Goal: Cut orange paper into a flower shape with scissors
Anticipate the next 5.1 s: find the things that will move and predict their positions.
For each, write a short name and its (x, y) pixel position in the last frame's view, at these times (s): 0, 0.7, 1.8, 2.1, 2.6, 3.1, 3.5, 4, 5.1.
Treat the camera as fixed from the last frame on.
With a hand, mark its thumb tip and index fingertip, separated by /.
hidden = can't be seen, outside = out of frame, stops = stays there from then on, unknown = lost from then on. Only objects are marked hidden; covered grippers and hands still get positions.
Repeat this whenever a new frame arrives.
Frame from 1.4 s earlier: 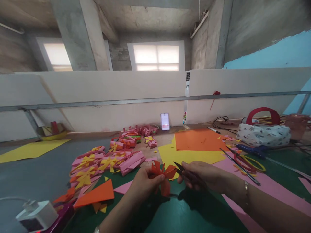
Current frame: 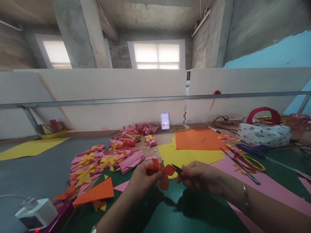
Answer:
orange paper flower cutout: (162, 172) (161, 171) (160, 171) (161, 173) (162, 173) (161, 173) (162, 175) (162, 175) (165, 182)
left hand: (169, 171)/(166, 175) (166, 170)/(164, 174) (163, 169)/(165, 173) (166, 173)/(164, 176) (166, 173)/(164, 176) (166, 173)/(164, 177) (165, 175)/(165, 178) (167, 175)/(166, 179) (171, 180)/(168, 182)
right hand: (179, 167)/(180, 183) (178, 164)/(179, 182) (178, 168)/(180, 184) (178, 169)/(180, 185) (179, 167)/(180, 184) (178, 168)/(182, 186) (177, 169)/(181, 187) (177, 170)/(182, 187) (179, 167)/(185, 191)

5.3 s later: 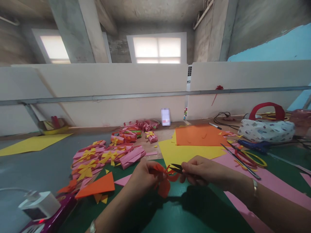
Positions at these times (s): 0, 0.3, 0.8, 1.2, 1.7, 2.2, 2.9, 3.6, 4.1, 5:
orange paper flower cutout: (164, 177) (163, 178) (160, 178) (161, 180) (161, 180) (161, 178) (162, 180) (166, 182) (168, 184) (170, 183)
small dark scissors: (182, 170) (182, 171) (179, 172) (179, 174) (178, 174) (177, 176) (176, 176) (177, 174) (175, 174) (173, 173)
left hand: (171, 176)/(168, 179) (170, 177)/(168, 180) (166, 176)/(163, 178) (166, 181)/(164, 184) (166, 182)/(165, 184) (168, 180)/(167, 181) (168, 182)/(169, 183) (163, 192)/(175, 190) (172, 187)/(175, 192) (181, 184)/(173, 189)
right hand: (178, 162)/(182, 185) (178, 162)/(181, 186) (176, 165)/(179, 186) (176, 169)/(181, 187) (175, 171)/(183, 187) (175, 168)/(179, 191) (174, 167)/(178, 191) (174, 165)/(176, 189) stops

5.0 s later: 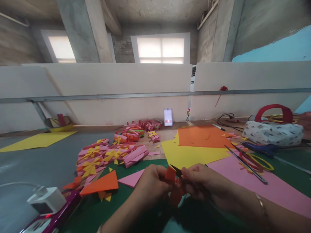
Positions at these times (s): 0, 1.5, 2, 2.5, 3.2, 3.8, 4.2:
orange paper flower cutout: (173, 184) (174, 185) (169, 170) (172, 170) (175, 174) (177, 178) (175, 177)
small dark scissors: (181, 173) (182, 172) (227, 131) (242, 138) (280, 155) (260, 156) (250, 156)
left hand: (186, 185)/(177, 190) (177, 185)/(178, 191) (175, 171)/(172, 165) (173, 170)/(172, 169) (179, 175)/(176, 178) (178, 178)/(175, 180) (167, 181)/(179, 181)
right hand: (178, 168)/(181, 189) (181, 166)/(184, 189) (227, 134)/(230, 138) (212, 153)/(207, 151) (195, 150)/(192, 151) (278, 169)/(279, 166) (272, 173)/(251, 163)

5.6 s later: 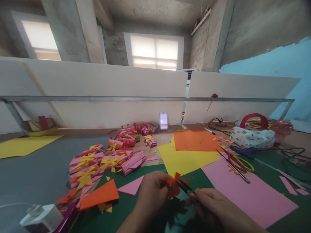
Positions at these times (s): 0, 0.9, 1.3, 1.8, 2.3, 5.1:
orange paper flower cutout: (173, 186) (174, 186) (172, 181) (178, 184) (143, 203) (127, 210)
orange paper flower cutout: hidden hidden hidden hidden (198, 199) (182, 212)
small dark scissors: (189, 191) (187, 186) (232, 155) (267, 176) stops
blue hot glue gun: (246, 152) (246, 152) (246, 152) (246, 152) (246, 152) (229, 188)
left hand: (168, 188)/(177, 188) (174, 189)/(181, 185) (174, 178)/(173, 176) (184, 182)/(178, 179) (148, 200)/(145, 203) outside/(186, 232)
right hand: (191, 188)/(187, 209) (191, 188)/(185, 206) (237, 158)/(233, 158) (197, 182)/(190, 180) (200, 198)/(195, 186) (234, 207)/(224, 197)

